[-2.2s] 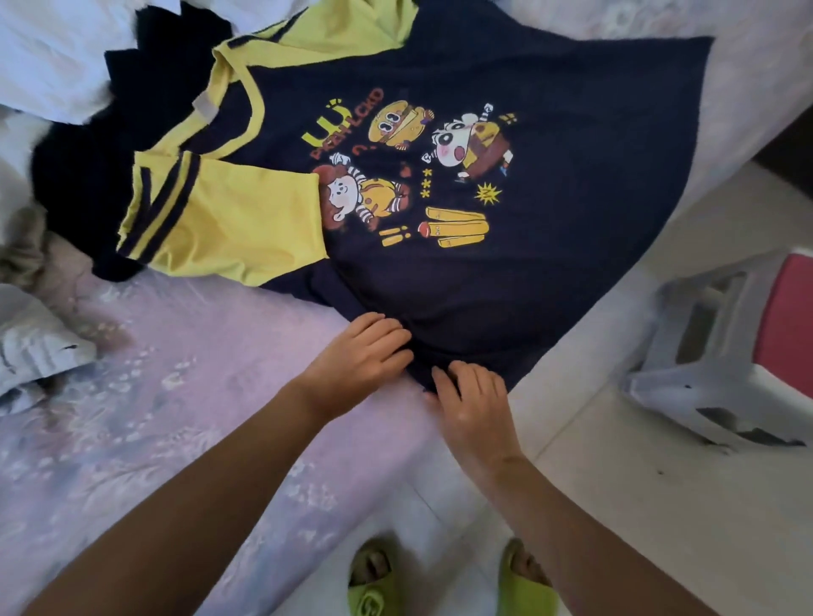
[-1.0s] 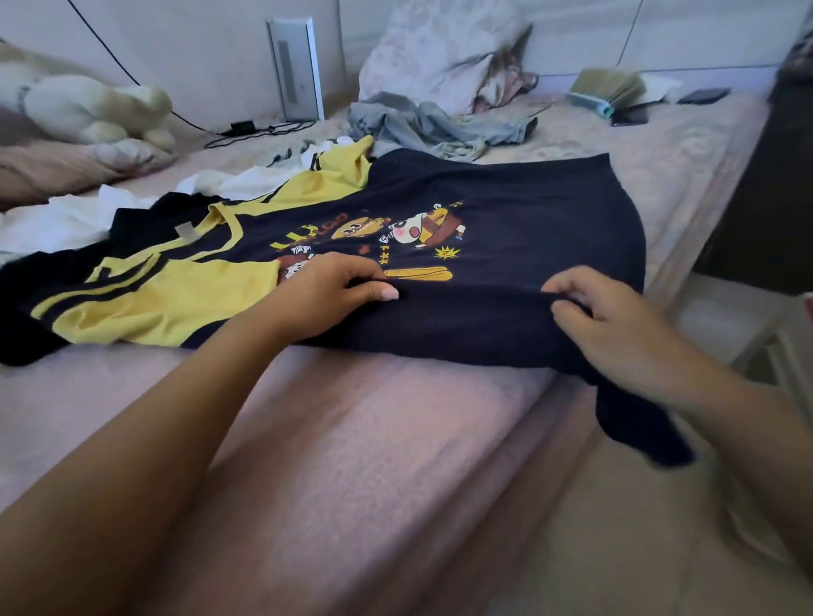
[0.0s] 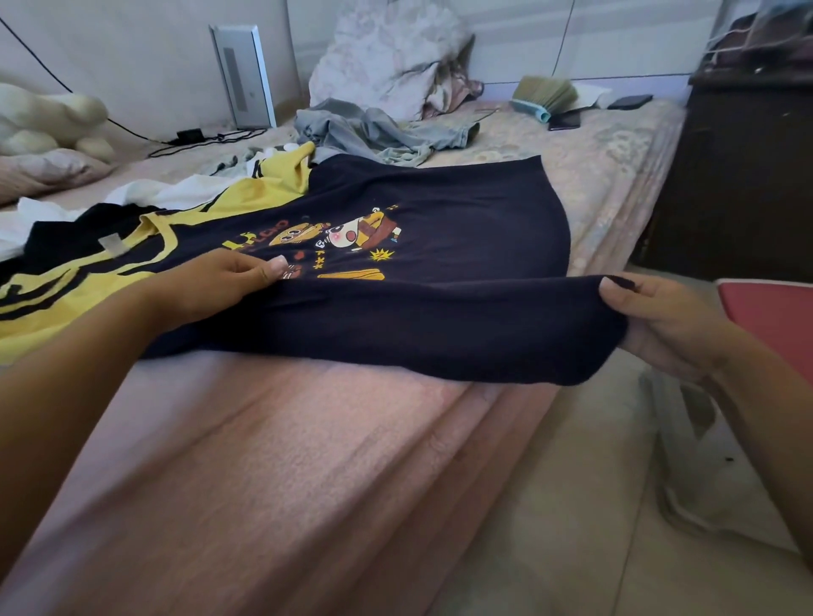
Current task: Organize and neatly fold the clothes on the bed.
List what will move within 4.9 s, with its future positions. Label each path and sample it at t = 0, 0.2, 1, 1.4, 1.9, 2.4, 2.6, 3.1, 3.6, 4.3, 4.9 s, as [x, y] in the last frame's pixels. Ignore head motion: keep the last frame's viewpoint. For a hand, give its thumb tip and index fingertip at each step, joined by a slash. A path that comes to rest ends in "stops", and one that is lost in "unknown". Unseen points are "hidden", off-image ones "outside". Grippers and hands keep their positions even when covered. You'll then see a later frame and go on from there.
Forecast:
navy and yellow cartoon T-shirt: [330, 254] [334, 251] [328, 251] [324, 254] [321, 256] [316, 254] [308, 251] [286, 247] [300, 247] [305, 246] [268, 249]
left hand: [301, 261]/[301, 301] [284, 266]/[276, 288] [309, 283]/[276, 277] [378, 348]/[379, 308] [381, 352]/[399, 327] [174, 311]/[179, 280] [118, 366]/[126, 317] [32, 287]/[33, 317] [98, 284]/[73, 282] [77, 216]/[67, 242] outside
right hand: [595, 278]/[564, 283] [631, 255]/[600, 261] [560, 291]/[554, 321] [536, 355]/[520, 381] [593, 368]/[597, 361] [555, 358]/[584, 339] [443, 319]/[439, 288] [286, 297]/[299, 309] [282, 299]/[290, 304] [294, 293]/[307, 281] [209, 329]/[220, 299]

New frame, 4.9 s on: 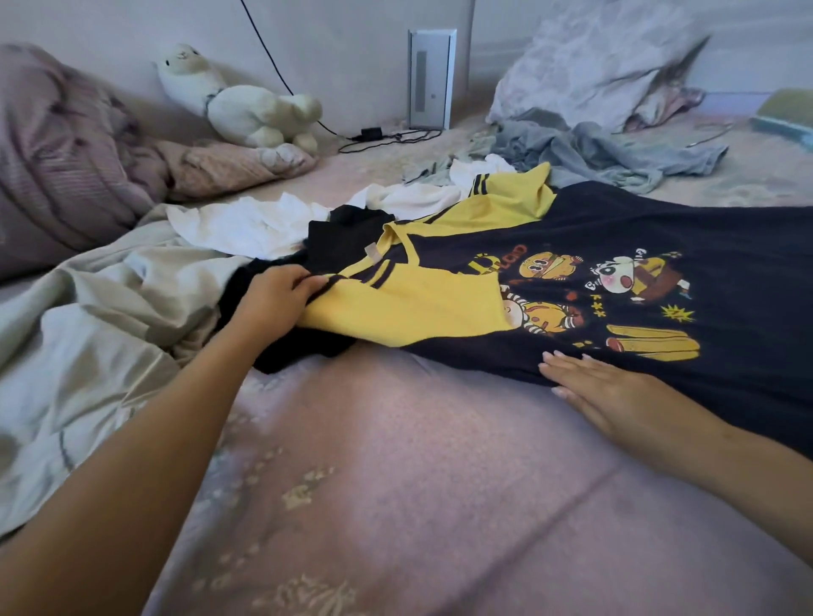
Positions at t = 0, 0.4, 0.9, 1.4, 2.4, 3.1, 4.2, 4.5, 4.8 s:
navy and yellow cartoon T-shirt: [584, 298] [588, 299] [586, 298] [589, 299] [600, 300] [575, 295] [569, 274] [588, 308] [579, 299]
left hand: [322, 278]/[307, 301] [332, 287]/[320, 280] [446, 287]/[452, 276] [455, 273]/[459, 265] [473, 312]/[463, 282] [503, 291]/[491, 280] [499, 302]/[488, 281] [420, 237]/[425, 260] [444, 202]/[428, 224]
right hand: [546, 381]/[531, 342] [573, 384]/[547, 362] [585, 363]/[609, 366] [604, 344]/[617, 348] [648, 389]/[582, 345] [582, 355]/[577, 338] [499, 174]/[485, 168] [535, 289]/[487, 267] [532, 226]/[522, 225]

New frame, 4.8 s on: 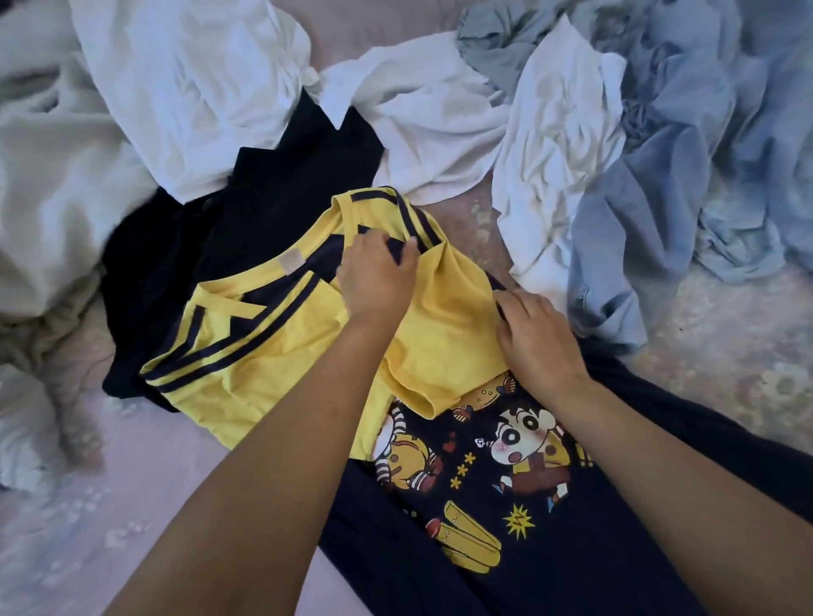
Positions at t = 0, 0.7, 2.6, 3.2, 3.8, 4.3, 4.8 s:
navy and yellow cartoon T-shirt: [473, 434] [474, 426] [495, 393] [478, 429] [486, 407] [480, 427] [481, 425]
light blue jeans: [667, 159] [667, 159] [694, 42] [682, 101] stops
crumpled white garment: [553, 146] [553, 146] [553, 146] [543, 194] [501, 120] [504, 127] [504, 127]
left hand: [410, 234]/[385, 242] [426, 237]/[397, 256] [401, 260]/[402, 266] [395, 264]/[388, 271] [403, 251]/[399, 257] [391, 254]/[386, 262] [423, 198]/[422, 210]
right hand: [498, 321]/[498, 301] [529, 336]/[534, 328] outside [550, 271]/[562, 279] [519, 77]/[534, 48] [536, 355]/[530, 355] [562, 296]/[549, 302]

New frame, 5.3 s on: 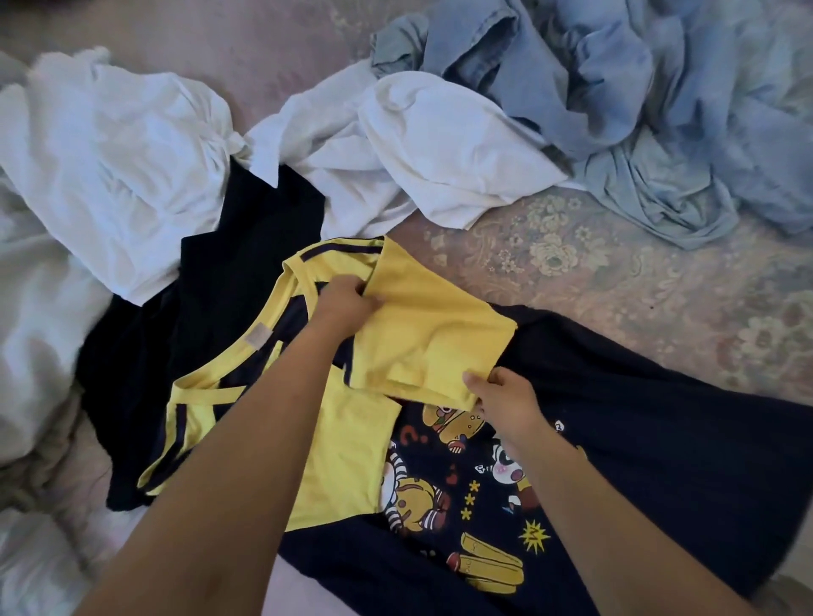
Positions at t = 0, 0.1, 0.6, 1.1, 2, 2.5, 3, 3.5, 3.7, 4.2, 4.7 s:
navy and yellow cartoon T-shirt: [476, 457] [472, 459] [468, 448] [476, 459] [538, 476] [557, 492] [561, 490] [550, 492] [562, 494] [582, 524] [602, 523]
left hand: [387, 293]/[374, 302] [368, 272]/[356, 281] [347, 304]/[329, 317] [478, 392]/[472, 347] [576, 346]/[580, 331] [571, 395]/[586, 374] [580, 359]/[576, 337] [571, 329]/[560, 316] [569, 347]/[576, 328] [595, 378]/[613, 358] [629, 387]/[649, 375]
right hand: [467, 372]/[472, 387] [449, 378]/[447, 382] [428, 407]/[426, 413] [656, 437]/[651, 421] outside outside outside outside outside outside outside

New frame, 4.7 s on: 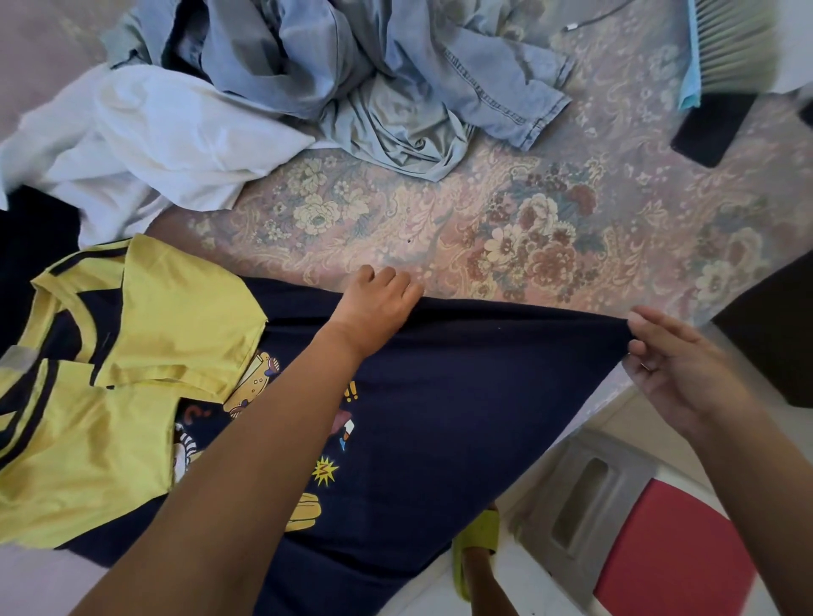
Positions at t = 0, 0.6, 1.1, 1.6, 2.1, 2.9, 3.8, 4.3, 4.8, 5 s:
navy and yellow cartoon T-shirt: [324, 438] [306, 448] [291, 462] [269, 443] [258, 444] [201, 443] [241, 428] [249, 370] [277, 340] [277, 340]
left hand: [387, 317]/[394, 301] [367, 297]/[384, 294] [331, 420]/[355, 372] [287, 299]/[287, 319] [236, 326]/[251, 337] [60, 343]/[30, 347] [221, 290]/[239, 269] [158, 236]/[178, 221] [335, 304]/[327, 257] [471, 471]/[477, 407]
right hand: [646, 323]/[637, 307] [605, 343]/[613, 341] [536, 455]/[539, 442] [552, 383]/[562, 402] [548, 388]/[548, 404] [522, 426]/[515, 428] [521, 378]/[533, 388] [541, 297]/[552, 302] [469, 272]/[481, 234] [492, 290]/[503, 255]

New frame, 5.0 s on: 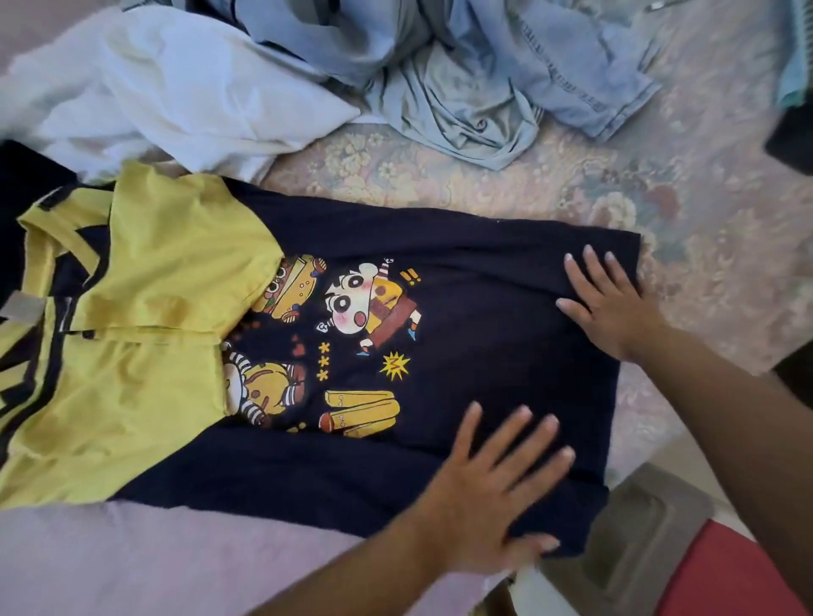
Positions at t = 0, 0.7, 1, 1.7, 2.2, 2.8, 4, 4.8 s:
navy and yellow cartoon T-shirt: [337, 349] [375, 374] [372, 443] hidden outside [294, 453] outside hidden
left hand: [547, 522]/[556, 444] [551, 518]/[560, 495] [589, 600]/[589, 516] outside outside [65, 527]/[85, 509] outside unknown
right hand: [559, 300]/[569, 260] [601, 247]/[606, 236] [646, 261]/[628, 266] outside [719, 483]/[666, 469] [255, 239]/[251, 262] outside unknown

